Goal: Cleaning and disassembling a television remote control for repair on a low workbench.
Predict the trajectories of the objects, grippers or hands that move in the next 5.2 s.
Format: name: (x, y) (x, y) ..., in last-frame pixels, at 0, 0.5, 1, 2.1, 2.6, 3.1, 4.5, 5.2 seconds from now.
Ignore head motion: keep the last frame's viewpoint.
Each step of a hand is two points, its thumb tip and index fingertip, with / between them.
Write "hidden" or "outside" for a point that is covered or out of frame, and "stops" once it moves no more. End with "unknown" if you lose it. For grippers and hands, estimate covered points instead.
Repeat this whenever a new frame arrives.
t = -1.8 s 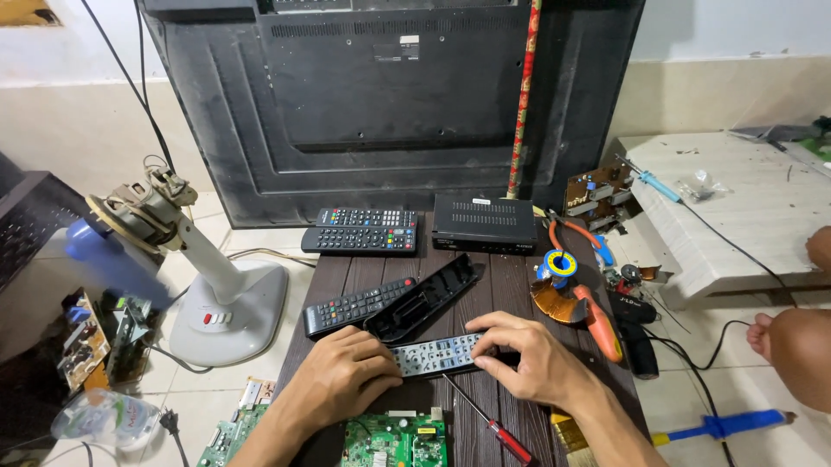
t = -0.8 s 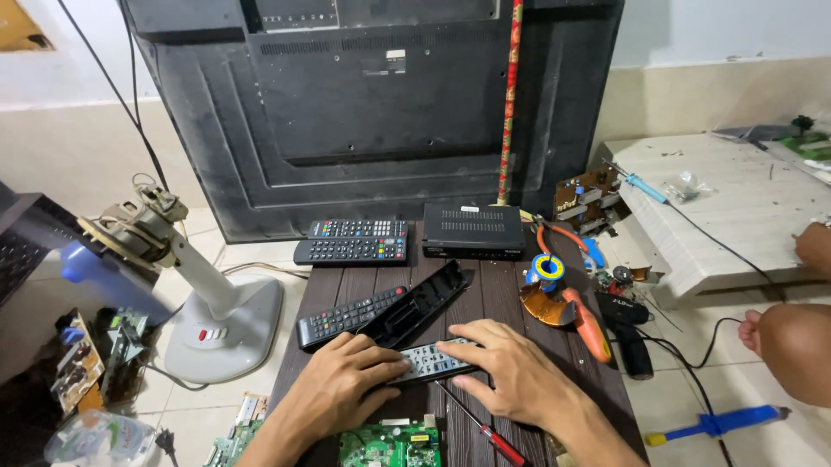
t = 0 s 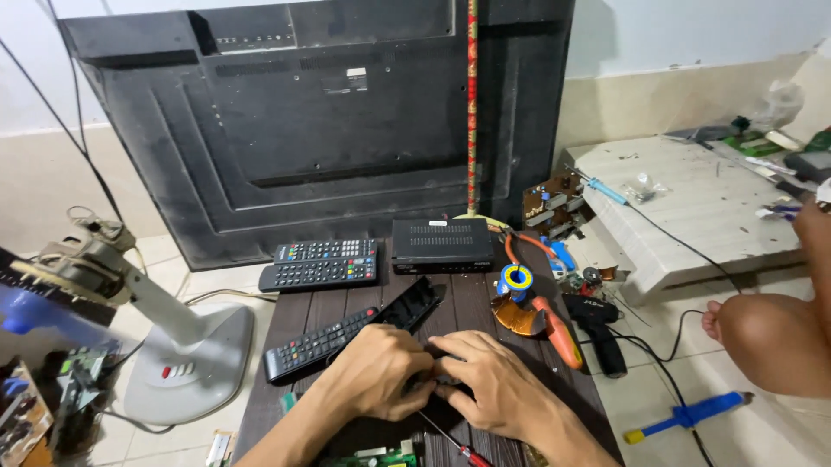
remote control with exposed grey rubber keypad: (422, 377) (442, 360) (435, 366) (435, 368) (437, 372) (431, 377) (435, 356) (442, 354)
left hand: (420, 393)/(412, 380) (424, 386)/(406, 372) (424, 385)/(401, 377) (428, 386)/(403, 379) (427, 388)/(404, 382) (421, 399)/(430, 361) (432, 381)/(430, 358) (436, 383)/(447, 352)
right hand: (448, 391)/(438, 369) (503, 386)/(470, 350) (438, 411)/(447, 377) unknown

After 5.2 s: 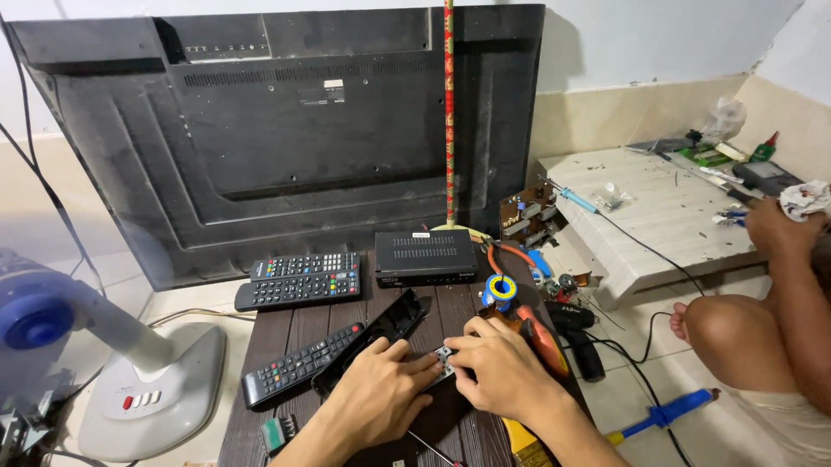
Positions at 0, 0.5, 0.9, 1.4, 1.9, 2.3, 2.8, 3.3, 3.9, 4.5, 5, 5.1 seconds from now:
remote control with exposed grey rubber keypad: (430, 370) (429, 368) (428, 369) (428, 371) (407, 370) (409, 374) (412, 377) (412, 368) (419, 365) (419, 357) (418, 352) (416, 351)
left hand: (424, 400)/(435, 367) (429, 408)/(440, 366) (430, 405)/(438, 373) (419, 396)/(428, 342) (412, 337)/(399, 310) (400, 326)/(403, 315) (407, 335)/(407, 317) (400, 331)/(400, 306) (413, 343)/(407, 302) (414, 343)/(412, 323) stops
right hand: (459, 370)/(452, 365) (466, 371)/(459, 369) (464, 368)/(456, 362) (464, 344)/(468, 339) (432, 325)/(420, 318) (421, 319)/(406, 318) (425, 323)/(408, 314) (419, 338)/(405, 325) (428, 325)/(413, 323) (425, 335)/(414, 315) (426, 334)/(418, 305) (425, 338)/(418, 307)

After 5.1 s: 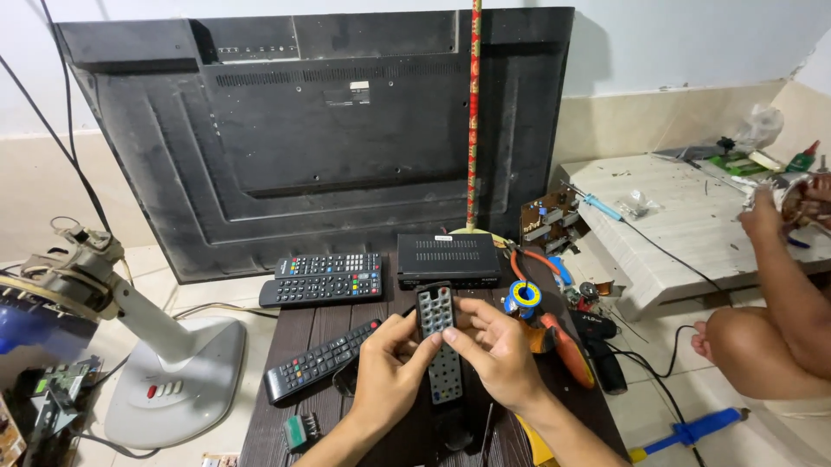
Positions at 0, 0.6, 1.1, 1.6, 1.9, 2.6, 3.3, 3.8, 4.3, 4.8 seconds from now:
remote control with exposed grey rubber keypad: (441, 350) (432, 338) (441, 342) (433, 329) (430, 326) (430, 310) (426, 308) (429, 308) (434, 306) (436, 304)
left hand: (438, 341)/(440, 321) (432, 339)/(427, 302) (436, 344)/(432, 305) (433, 344)/(419, 299) (433, 344)/(416, 303) (439, 354)/(423, 298) (434, 352)/(416, 299) (436, 350)/(440, 335) (437, 350)/(431, 322) (437, 351)/(439, 317)
right hand: (451, 337)/(443, 307) (447, 344)/(438, 316) (451, 339)/(446, 310) (447, 350)/(445, 302) (449, 350)/(433, 332) (451, 349)/(437, 315) (452, 361)/(445, 318) (454, 355)/(444, 320) stops

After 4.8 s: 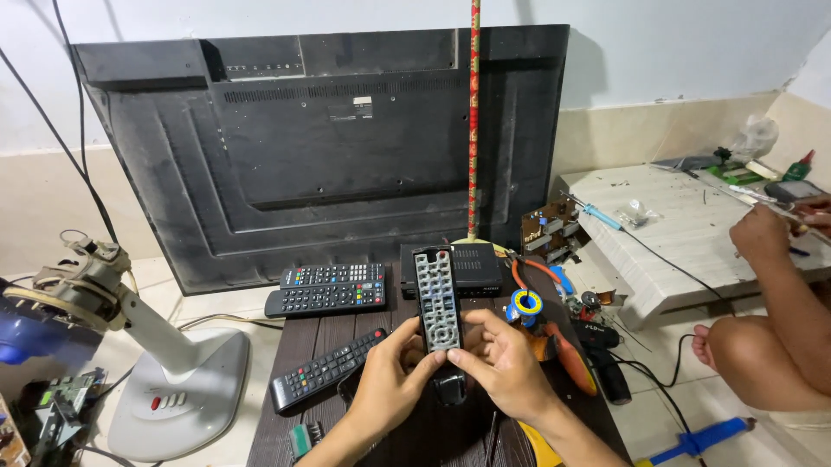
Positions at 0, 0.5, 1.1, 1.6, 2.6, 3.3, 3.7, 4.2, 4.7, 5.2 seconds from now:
remote control with exposed grey rubber keypad: (439, 311) (436, 318) (435, 316) (435, 318) (429, 315) (430, 315) (418, 313) (423, 313) stops
left hand: (440, 358)/(441, 324) (438, 360)/(443, 346) (440, 358)/(440, 350) (438, 358)/(440, 344) (440, 360)/(433, 352) (445, 362)/(440, 342) (436, 357)/(428, 334) (440, 358)/(428, 338) (441, 361)/(431, 342) (443, 363)/(433, 343)
right hand: (454, 357)/(450, 323) (456, 359)/(450, 345) (456, 362)/(449, 349) (454, 362)/(447, 356) (457, 356)/(449, 341) (460, 364)/(448, 333) (456, 367)/(448, 340) stops

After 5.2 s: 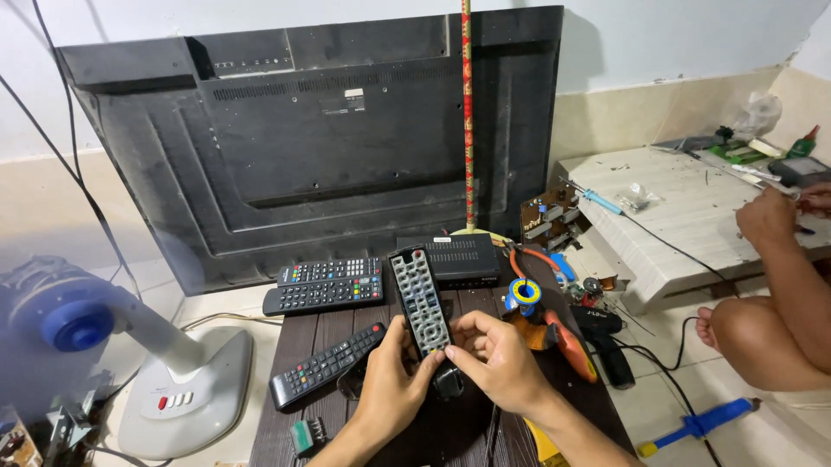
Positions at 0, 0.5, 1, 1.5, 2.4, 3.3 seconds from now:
remote control with exposed grey rubber keypad: (423, 313) (445, 338) (448, 370) (449, 398) (439, 402) (453, 345)
left hand: (439, 357)/(429, 338) (441, 356)/(446, 347) (439, 351)/(446, 354) (431, 344)/(444, 346) (423, 340)/(432, 317) (396, 332)/(389, 312)
right hand: (452, 356)/(445, 337) (459, 345)/(453, 338) (458, 337)/(455, 351) (457, 346)/(470, 366) (448, 354)/(446, 364) (469, 326)/(431, 328)

